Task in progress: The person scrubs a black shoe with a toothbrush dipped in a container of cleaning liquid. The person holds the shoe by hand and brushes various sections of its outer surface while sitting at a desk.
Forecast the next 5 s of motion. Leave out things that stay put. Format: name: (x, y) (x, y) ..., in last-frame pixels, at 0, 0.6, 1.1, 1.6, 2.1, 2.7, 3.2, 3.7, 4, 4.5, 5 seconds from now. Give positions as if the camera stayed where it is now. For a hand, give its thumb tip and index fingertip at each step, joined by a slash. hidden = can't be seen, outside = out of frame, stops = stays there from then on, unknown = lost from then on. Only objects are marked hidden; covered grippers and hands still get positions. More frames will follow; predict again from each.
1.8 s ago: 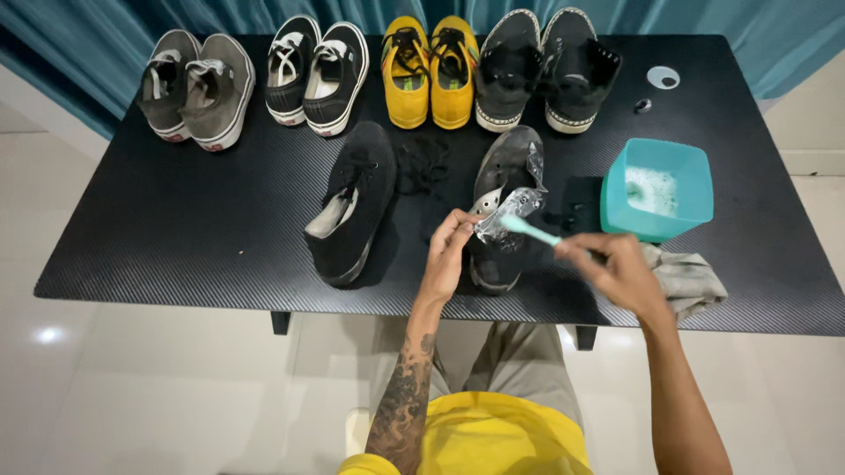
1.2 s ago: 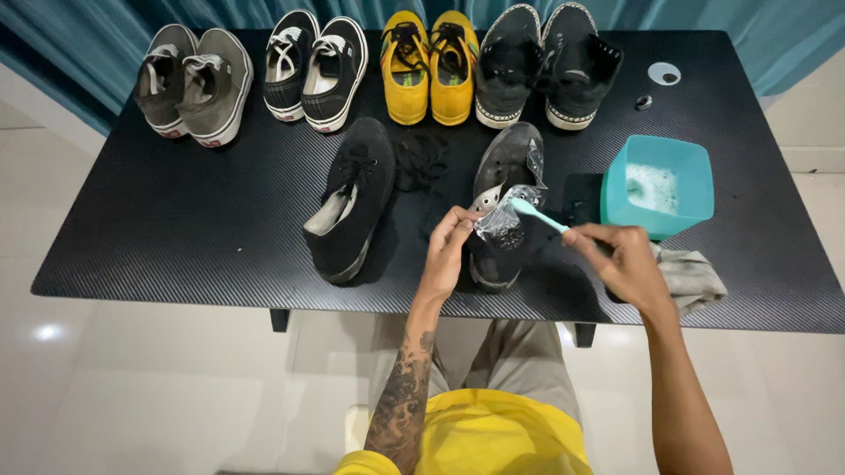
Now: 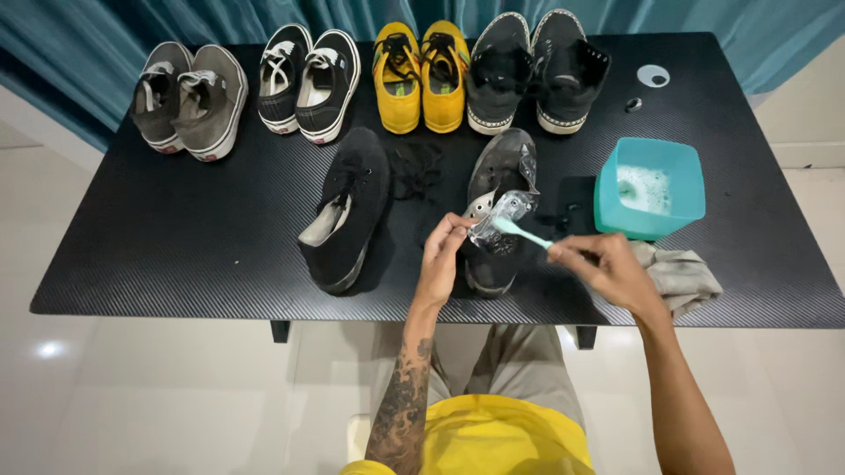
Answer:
mint green toothbrush: (536, 240) (551, 225) (533, 240) (532, 242) (536, 244) (543, 239) (688, 195) (653, 193) (669, 188) (654, 194) (525, 234)
left hand: (467, 228)/(477, 226) (466, 228)/(476, 228) (469, 227)/(481, 225) (477, 228)/(483, 216) (478, 230)/(461, 202) (474, 229)/(460, 204) (473, 231)/(461, 211) (474, 231)/(460, 208) (472, 230)/(463, 215) (485, 239)/(484, 235) (460, 217)/(466, 226)
right hand: (552, 253)/(544, 259) (568, 242)/(557, 250) (551, 254)/(542, 255) (549, 255)/(541, 258) (553, 257)/(545, 255) (560, 251)/(551, 252) (713, 206)/(714, 210) (676, 196)/(679, 196) (683, 194)/(688, 193) (666, 209)/(675, 209) (536, 242)/(534, 239)

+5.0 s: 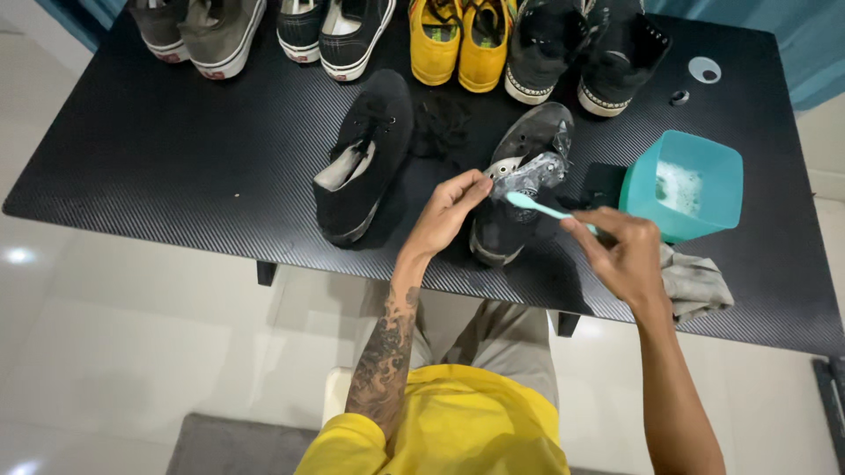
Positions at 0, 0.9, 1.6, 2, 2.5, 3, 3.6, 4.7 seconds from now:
mint green toothbrush: (556, 214) (546, 201) (546, 220) (545, 204) (544, 198) (547, 209) (551, 188) (556, 206)
left hand: (489, 184)/(493, 195) (482, 181)/(479, 203) (489, 188)/(489, 206) (486, 186)/(497, 202) (489, 188)/(506, 198) (486, 185)/(497, 205) (482, 181)/(489, 201) (482, 180)/(475, 203)
right hand: (566, 224)/(564, 221) (566, 210)/(557, 207) (565, 225)/(556, 223) (565, 212)/(561, 208) (561, 204)/(564, 203) (568, 215)/(561, 211) (570, 195)/(569, 198) (581, 213)/(569, 213)

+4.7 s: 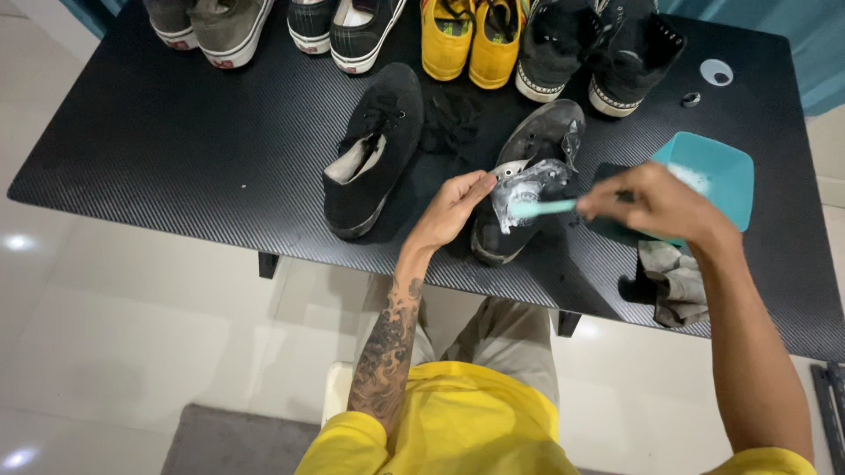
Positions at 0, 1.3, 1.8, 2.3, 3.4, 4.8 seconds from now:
mint green toothbrush: (565, 206) (563, 228) (584, 231) (589, 248) (537, 185) (525, 202)
black high-top sneaker without laces: (528, 181) (534, 178) (538, 185) (539, 184) (540, 159) (529, 165)
left hand: (492, 177)/(484, 201) (513, 180)/(502, 201) (539, 159)/(542, 173) (529, 220)/(503, 175) (480, 174)/(474, 166) (461, 170)/(461, 181)
right hand: (590, 213)/(578, 214) (579, 239)/(578, 235) (587, 245)/(586, 244) (589, 259)/(588, 262) (550, 195)/(549, 186) (539, 212)/(536, 218)

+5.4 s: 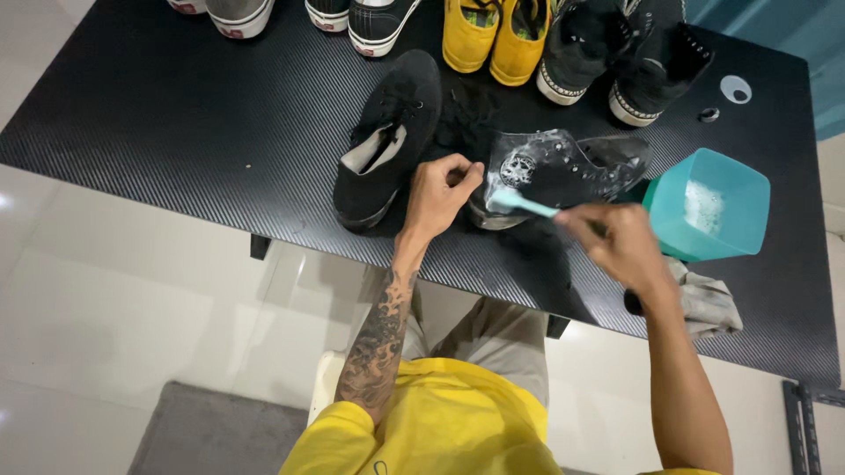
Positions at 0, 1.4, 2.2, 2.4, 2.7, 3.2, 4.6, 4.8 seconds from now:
mint green toothbrush: (545, 211) (536, 223) (553, 220) (659, 212) (759, 214) (721, 221) (554, 223) (559, 202)
black high-top sneaker without laces: (552, 173) (561, 178) (564, 180) (560, 177) (576, 179) (562, 178) (558, 172) (558, 172)
left hand: (481, 170)/(480, 181) (488, 174)/(483, 184) (490, 169)/(477, 193) (491, 168)/(474, 193) (501, 171)/(485, 193) (483, 174)/(483, 182) (491, 168)/(490, 178) (489, 169)/(488, 178)
right hand: (563, 221)/(554, 221) (553, 235)/(551, 240) (570, 229)/(566, 237) (680, 232)/(668, 236) (783, 234)/(801, 252) (753, 228)/(751, 229) (571, 236)/(568, 233) (577, 211)/(574, 217)

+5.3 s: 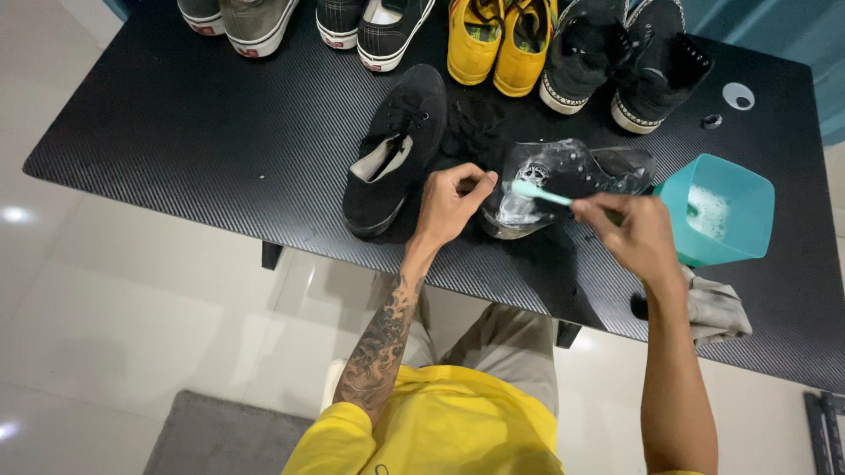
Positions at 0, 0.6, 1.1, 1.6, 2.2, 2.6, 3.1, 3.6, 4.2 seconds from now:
mint green toothbrush: (561, 199) (560, 210) (580, 221) (579, 211) (565, 219) (580, 214) (562, 209) (560, 203) (566, 209)
right hand: (580, 208)/(573, 210) (575, 217)/(572, 225) (595, 234)/(590, 239) (593, 223)/(588, 226) (581, 230)/(577, 236) (596, 229)/(593, 241) (577, 218)/(573, 230) (574, 219)/(571, 229) (581, 219)/(581, 230)

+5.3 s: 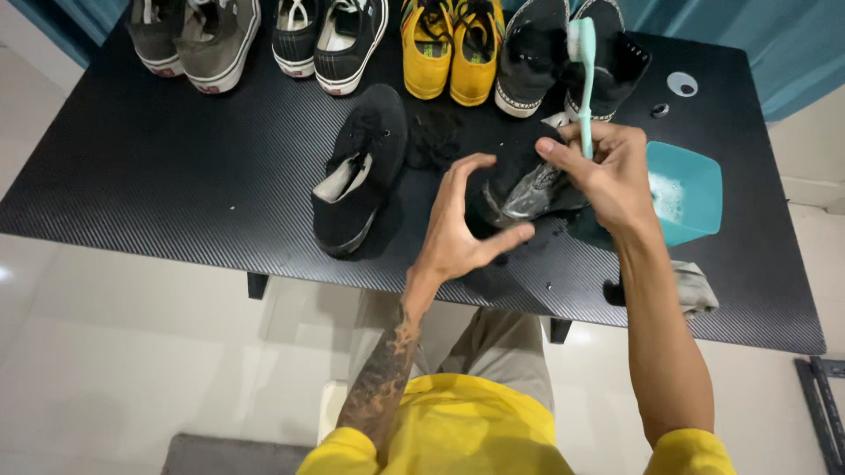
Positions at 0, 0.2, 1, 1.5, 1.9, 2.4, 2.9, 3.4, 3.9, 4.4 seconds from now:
mint green toothbrush: (586, 92) (630, 72) (737, 196) (710, 200) (665, 201) (707, 198) (590, 230) (596, 225) (595, 210) (566, 198)
black high-top sneaker without laces: (535, 175) (534, 168) (582, 184) (583, 172) (567, 175) (562, 180) (577, 174) (579, 171) (568, 156) (558, 143)
left hand: (529, 230)/(492, 161) (527, 222)/(498, 154) (560, 230)/(566, 164) (557, 208)/(561, 151) (538, 216)/(547, 183) (539, 225)/(534, 180) (558, 216)/(552, 169) (558, 216)/(552, 167) (546, 205)/(541, 159) (539, 188)/(533, 144)
right hand: (541, 142)/(557, 138) (557, 123)/(569, 118) (648, 186)/(645, 184) (732, 224)/(732, 220) (680, 208)/(685, 218) (712, 214)/(709, 231) (604, 257)/(606, 250) (614, 253)/(613, 249) (613, 236)/(613, 232) (576, 208)/(585, 210)

